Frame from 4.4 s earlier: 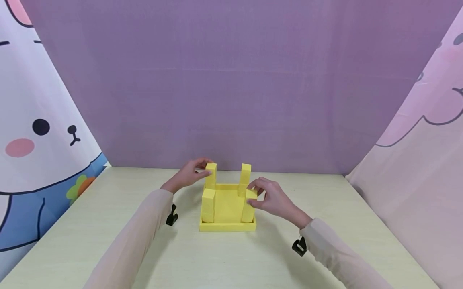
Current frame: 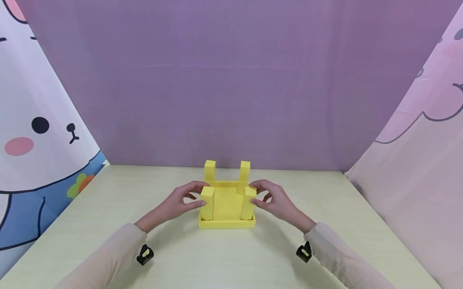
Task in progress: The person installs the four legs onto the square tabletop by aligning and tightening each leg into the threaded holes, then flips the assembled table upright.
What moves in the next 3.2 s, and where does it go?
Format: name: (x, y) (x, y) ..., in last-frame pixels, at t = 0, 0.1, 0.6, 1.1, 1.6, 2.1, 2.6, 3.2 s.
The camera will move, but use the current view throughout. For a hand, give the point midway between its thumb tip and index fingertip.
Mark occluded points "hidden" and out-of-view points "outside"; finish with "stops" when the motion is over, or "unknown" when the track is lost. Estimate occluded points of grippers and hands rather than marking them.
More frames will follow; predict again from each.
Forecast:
yellow table leg: (248, 203) (248, 203) (248, 203) (248, 204) (248, 204) (249, 200) (249, 193) (248, 188)
left hand: (206, 195) (206, 195) (206, 195) (206, 196) (206, 195) (206, 191) (206, 182) (204, 175)
right hand: (249, 195) (249, 195) (249, 196) (249, 196) (249, 195) (249, 190) (251, 182) (250, 175)

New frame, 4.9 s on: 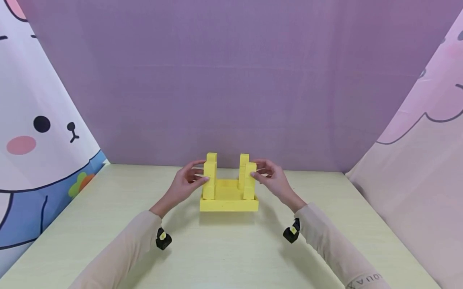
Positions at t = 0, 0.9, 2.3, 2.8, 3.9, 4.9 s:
yellow table leg: (250, 181) (249, 181) (249, 176) (249, 171) (248, 169) (249, 166)
right hand: (250, 168) (252, 183) (251, 178) (250, 174) (252, 174) (253, 187)

